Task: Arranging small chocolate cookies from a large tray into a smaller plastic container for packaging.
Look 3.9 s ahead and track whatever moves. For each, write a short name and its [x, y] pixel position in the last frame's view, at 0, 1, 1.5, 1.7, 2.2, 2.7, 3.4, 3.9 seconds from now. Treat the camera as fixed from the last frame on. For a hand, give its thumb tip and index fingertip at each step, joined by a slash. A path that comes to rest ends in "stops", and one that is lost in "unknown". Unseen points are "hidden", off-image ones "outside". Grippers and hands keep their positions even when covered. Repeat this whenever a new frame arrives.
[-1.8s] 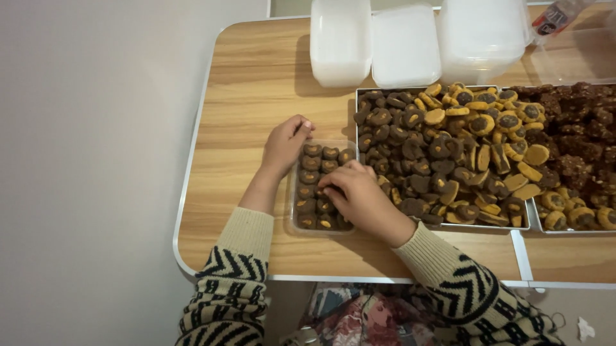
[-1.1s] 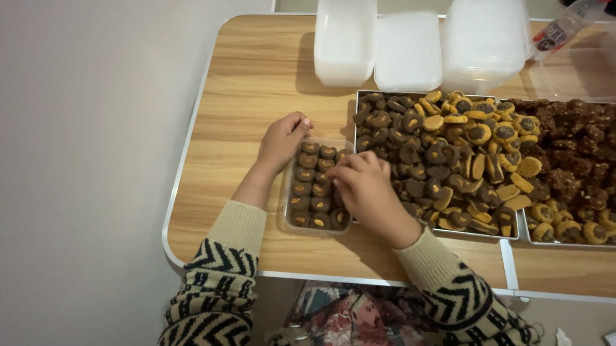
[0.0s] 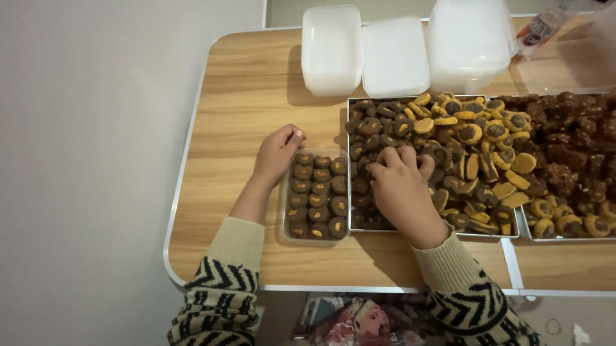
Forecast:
chocolate cookie with nut topping: hidden hidden hidden hidden [377, 193] [369, 164] [323, 185] [320, 187]
right hand: [374, 184]/[374, 174] [379, 202]/[383, 189] [383, 210]/[382, 196] [385, 212]/[382, 196] [373, 201]/[374, 195] [367, 169]/[365, 146] [319, 193]/[319, 175] [322, 188]/[318, 182]

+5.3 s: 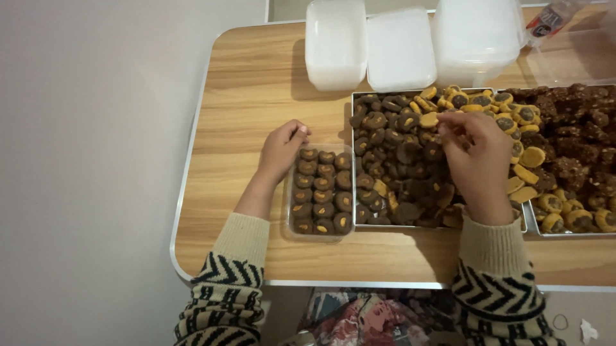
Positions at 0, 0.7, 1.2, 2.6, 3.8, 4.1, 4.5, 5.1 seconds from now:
chocolate cookie with nut topping: hidden hidden hidden [436, 141] [449, 136] [441, 139] [385, 142] [327, 165]
right hand: [442, 127]/[438, 118] [404, 162]/[403, 143] [440, 136]/[434, 131] [449, 143]/[429, 136] [459, 140]/[470, 105] [445, 150]/[458, 110] [391, 152]/[392, 133] [333, 168]/[329, 162]

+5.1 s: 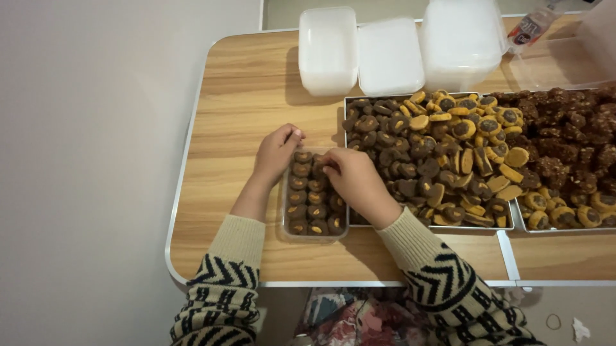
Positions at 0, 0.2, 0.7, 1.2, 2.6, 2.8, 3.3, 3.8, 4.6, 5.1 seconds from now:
right hand: [325, 170]/[321, 164] [323, 168]/[318, 163] [323, 169]/[319, 168] [324, 171]/[312, 170] [421, 145]/[417, 135] [408, 166]/[408, 158] [401, 178]/[403, 171] [408, 175]/[409, 168] [406, 181]/[406, 177] [411, 185]/[407, 183]

